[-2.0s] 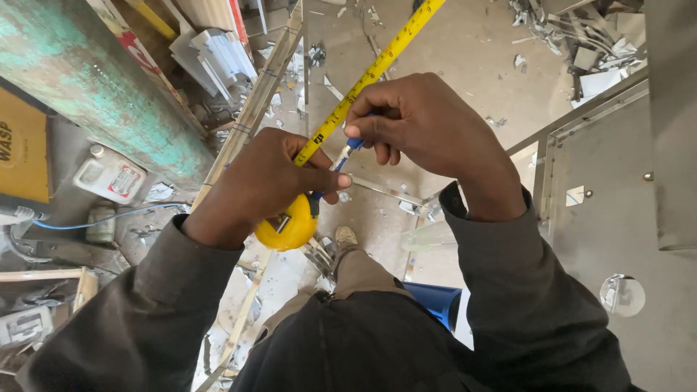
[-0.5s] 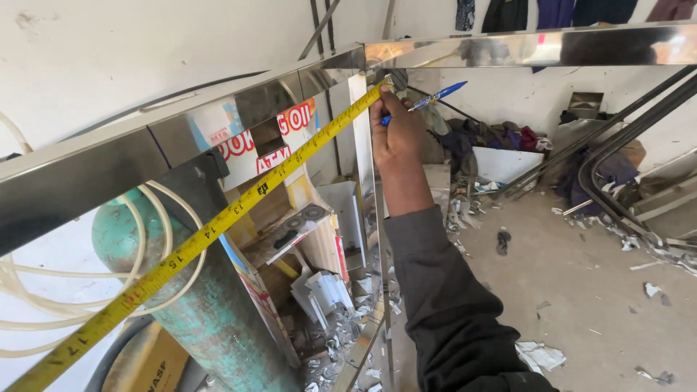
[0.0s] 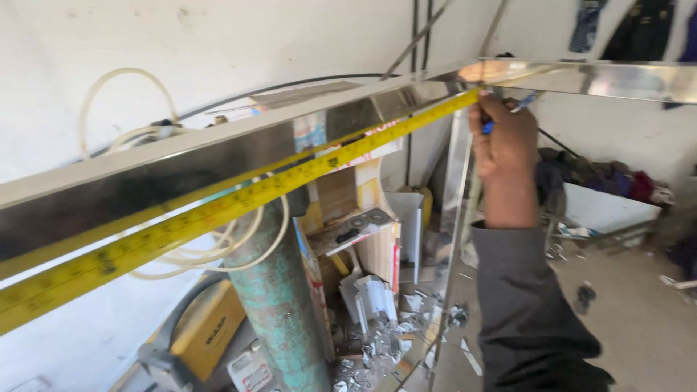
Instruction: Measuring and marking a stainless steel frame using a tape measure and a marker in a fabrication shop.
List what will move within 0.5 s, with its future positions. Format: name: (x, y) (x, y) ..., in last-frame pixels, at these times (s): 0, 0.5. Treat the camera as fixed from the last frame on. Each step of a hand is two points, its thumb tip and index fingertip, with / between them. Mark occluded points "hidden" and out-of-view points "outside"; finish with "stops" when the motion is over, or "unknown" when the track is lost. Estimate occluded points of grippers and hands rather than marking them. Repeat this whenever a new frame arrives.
yellow tape measure: (234, 204) (196, 221)
blue and white marker: (515, 110) (514, 154)
blue marker cap: (487, 127) (478, 200)
right hand: (483, 90)/(502, 105) (513, 156)/(485, 176)

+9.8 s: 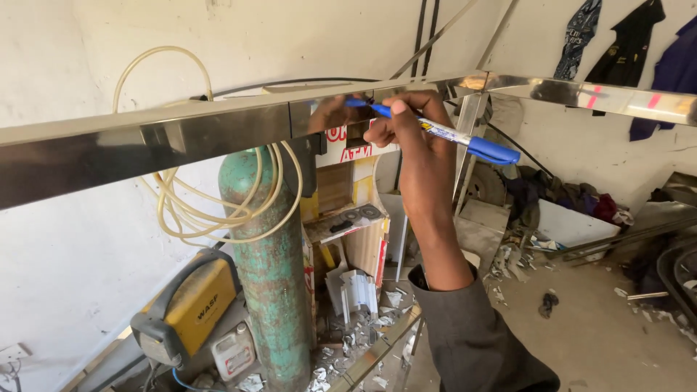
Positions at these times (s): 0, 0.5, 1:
blue and white marker: (438, 130) (451, 222) outside
blue marker cap: (493, 151) (504, 267) outside
right hand: (401, 103)/(390, 103) (407, 177)/(396, 168) outside/(354, 378)

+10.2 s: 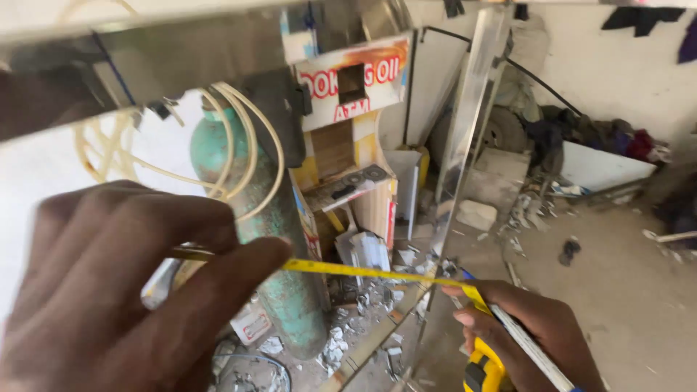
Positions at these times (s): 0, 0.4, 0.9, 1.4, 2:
yellow tape measure: (484, 365) outside outside outside outside
blue and white marker: (523, 338) outside outside outside outside
right hand: (458, 314)/(443, 290) outside outside outside outside

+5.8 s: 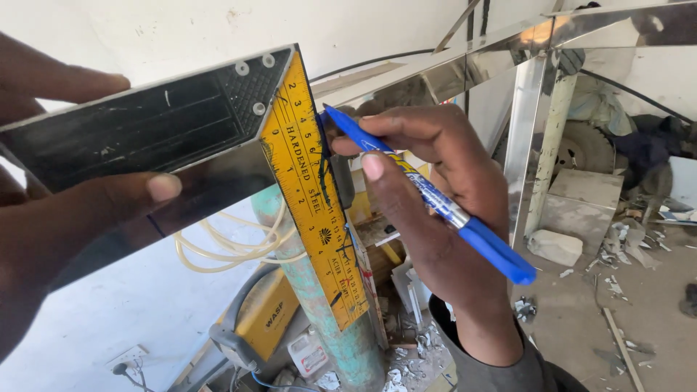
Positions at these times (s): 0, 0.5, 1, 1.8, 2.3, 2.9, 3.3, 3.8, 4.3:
blue and white marker: (427, 194) (474, 307) outside outside outside hidden hidden hidden hidden
blue marker cap: (495, 250) (558, 377) outside hidden outside outside outside outside hidden
right hand: (369, 158)/(372, 130) (399, 260)/(391, 232) outside/(486, 384) outside outside unknown

